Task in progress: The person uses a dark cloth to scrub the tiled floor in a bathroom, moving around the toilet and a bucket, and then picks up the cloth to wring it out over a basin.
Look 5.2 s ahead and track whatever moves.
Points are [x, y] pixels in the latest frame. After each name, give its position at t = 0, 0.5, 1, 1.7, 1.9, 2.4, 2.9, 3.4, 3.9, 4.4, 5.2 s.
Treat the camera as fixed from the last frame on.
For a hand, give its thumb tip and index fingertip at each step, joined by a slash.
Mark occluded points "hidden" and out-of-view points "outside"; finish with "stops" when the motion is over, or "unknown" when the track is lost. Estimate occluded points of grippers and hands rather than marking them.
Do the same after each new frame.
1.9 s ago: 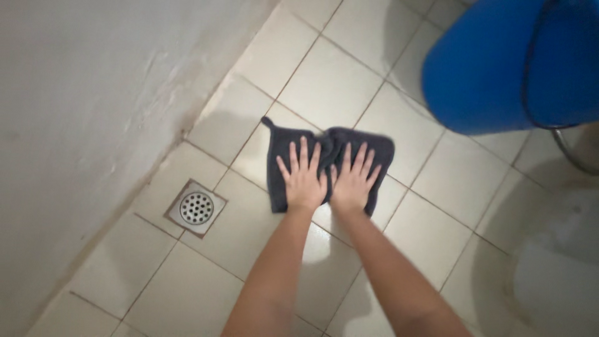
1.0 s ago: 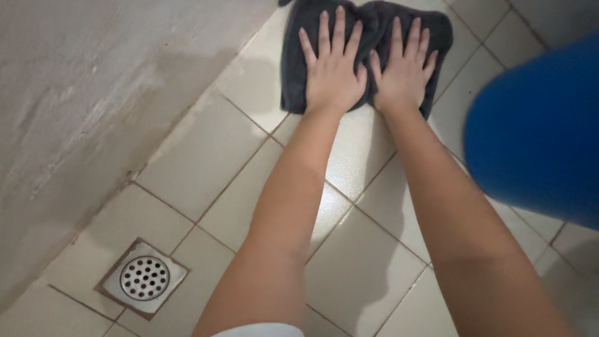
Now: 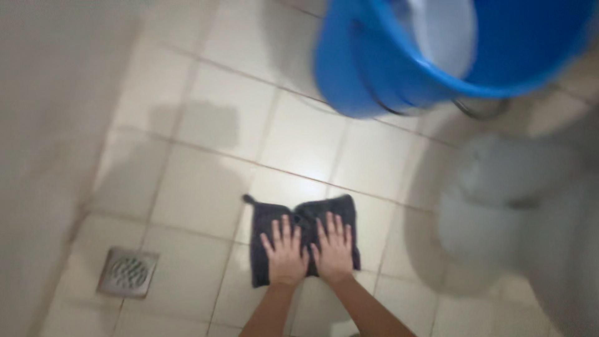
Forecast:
dark cloth: [304, 239] [355, 191] [393, 130] [405, 163] [410, 140] [374, 182] [312, 155] [311, 133] [312, 71] [295, 73] [339, 173]
left hand: [306, 248]/[295, 224] [354, 195]/[338, 170] [393, 138]/[386, 114] [404, 176]/[400, 151] [410, 146]/[406, 121] [366, 196]/[368, 169] [308, 166]/[295, 139] [313, 143]/[294, 113] [315, 76]/[290, 50] [298, 77]/[273, 58] [341, 177]/[329, 154]
right hand: [312, 245]/[321, 218] [365, 190]/[385, 168] [397, 130]/[405, 106] [410, 168]/[422, 146] [415, 142]/[430, 122] [377, 187]/[397, 167] [319, 159]/[335, 129] [317, 131]/[327, 100] [319, 66]/[327, 37] [297, 68]/[297, 39] [346, 173]/[352, 150]

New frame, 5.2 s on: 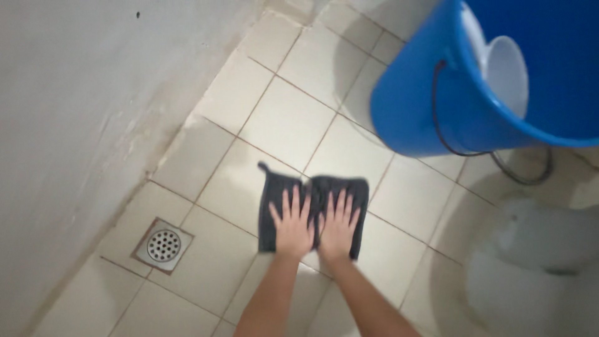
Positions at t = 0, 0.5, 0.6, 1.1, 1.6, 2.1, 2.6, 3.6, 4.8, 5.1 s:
dark cloth: [313, 214] [311, 171] [316, 153] [318, 117] [320, 83] [276, 179] [232, 187] [204, 207] [257, 229] [279, 248]
left hand: [314, 218]/[307, 192] [311, 176]/[305, 151] [316, 159]/[309, 134] [319, 120]/[306, 94] [318, 88]/[310, 66] [270, 193]/[266, 165] [235, 196]/[213, 173] [221, 218]/[190, 214] [274, 251]/[251, 227] [287, 276]/[272, 248]
right hand: [320, 215]/[332, 193] [318, 167]/[329, 145] [323, 150]/[336, 128] [324, 112]/[343, 90] [325, 78]/[336, 58] [281, 178]/[296, 156] [238, 183]/[243, 156] [197, 202]/[179, 180] [259, 214]/[262, 191] [286, 243]/[288, 217]

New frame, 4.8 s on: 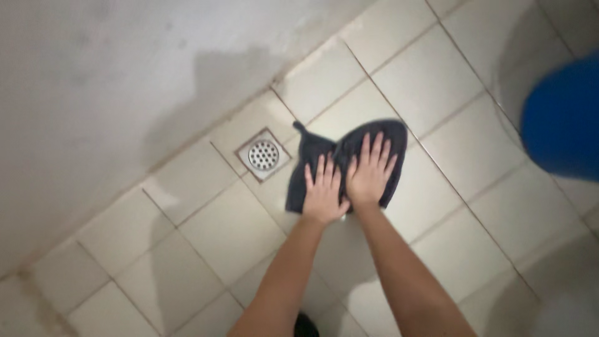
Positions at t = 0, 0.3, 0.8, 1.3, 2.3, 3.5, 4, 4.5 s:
dark cloth: [343, 170] [350, 202] [386, 123] [411, 52] [385, 175] [472, 144] [443, 169] [342, 152]
left hand: [346, 201]/[337, 166] [343, 233]/[343, 199] [385, 145]/[381, 111] [413, 72]/[403, 39] [371, 196]/[383, 168] [468, 151]/[477, 131] [429, 182]/[443, 164] [328, 163]/[335, 139]
right hand: [353, 157]/[369, 135] [359, 201]/[376, 177] [396, 109]/[420, 85] [417, 41]/[438, 17] [394, 187]/[420, 176] [481, 150]/[512, 141] [450, 179]/[484, 168] [342, 165]/[371, 155]

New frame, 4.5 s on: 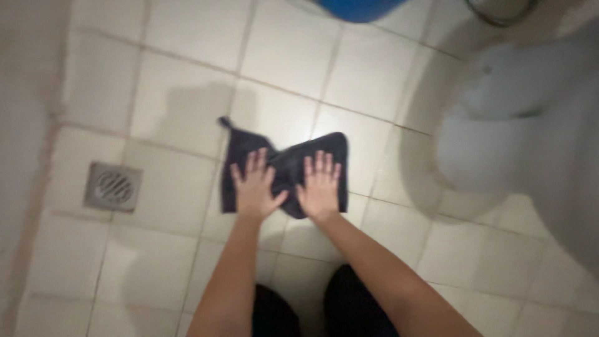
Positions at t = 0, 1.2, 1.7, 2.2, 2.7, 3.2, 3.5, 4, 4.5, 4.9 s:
dark cloth: [285, 174] [251, 161] [252, 148] [257, 190] [224, 215] [192, 194] [197, 198] [210, 226] [129, 243] [120, 241]
left hand: [285, 194]/[269, 168] [259, 173]/[235, 153] [263, 162]/[240, 147] [271, 209]/[252, 191] [242, 227]/[210, 211] [213, 201]/[181, 199] [220, 209]/[191, 198] [233, 238]/[196, 221] [162, 237]/[105, 253] [151, 236]/[91, 253]
right hand: [296, 183]/[310, 154] [268, 162]/[265, 135] [262, 140]/[252, 114] [264, 180]/[256, 155] [237, 209]/[216, 189] [197, 185]/[168, 172] [207, 194]/[183, 175] [223, 230]/[199, 211] [130, 237]/[92, 225] [116, 236]/[82, 217]

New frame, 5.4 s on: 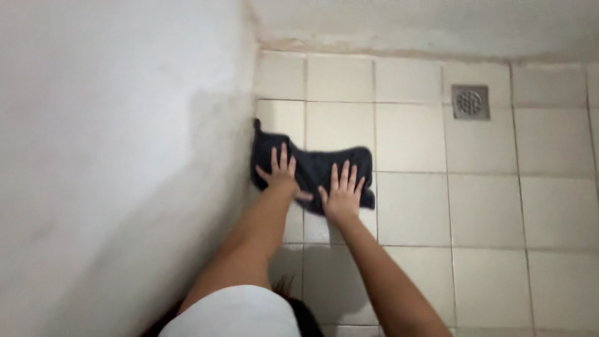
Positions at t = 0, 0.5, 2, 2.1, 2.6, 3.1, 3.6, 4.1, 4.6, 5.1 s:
dark cloth: [311, 176] [305, 165] [319, 197] [325, 216] [399, 186] [405, 166] [397, 225] [422, 229] [454, 208] [413, 272]
left hand: [311, 202]/[293, 157] [301, 187]/[287, 136] [308, 234]/[304, 178] [309, 250]/[307, 192] [392, 210]/[383, 156] [404, 193]/[395, 144] [380, 256]/[397, 210] [403, 252]/[431, 213] [439, 232]/[459, 191] [387, 286]/[426, 255]
right hand: [320, 188]/[336, 164] [310, 175]/[320, 149] [328, 208]/[344, 185] [334, 227]/[352, 204] [416, 185]/[441, 174] [414, 165]/[435, 152] [402, 234]/[424, 224] [430, 233]/[460, 234] [462, 213]/[490, 213] [418, 283]/[447, 293]

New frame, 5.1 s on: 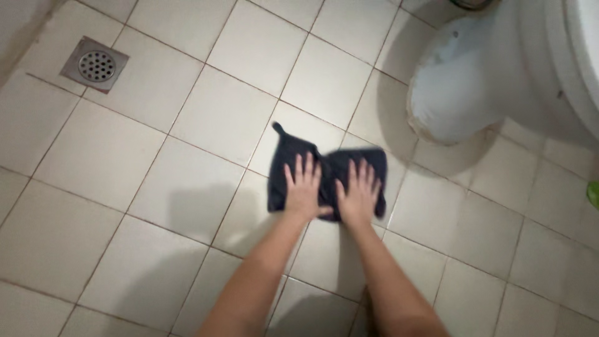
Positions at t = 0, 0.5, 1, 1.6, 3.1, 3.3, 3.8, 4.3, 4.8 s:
dark cloth: [327, 182] [339, 150] [343, 115] [342, 103] [345, 162] [357, 180] [484, 216] [502, 195] [535, 135]
left hand: [330, 212]/[317, 162] [347, 175]/[322, 127] [361, 139]/[317, 106] [352, 135]/[320, 103] [371, 192]/[332, 150] [385, 207]/[345, 172] [494, 252]/[466, 203] [515, 222]/[481, 186] [552, 155]/[509, 135]
right hand: [337, 182]/[354, 162] [355, 140]/[379, 121] [355, 100]/[370, 72] [356, 86]/[369, 60] [349, 167]/[349, 136] [364, 182]/[363, 152] [497, 209]/[513, 193] [508, 168]/[527, 151] [527, 104]/[532, 82]

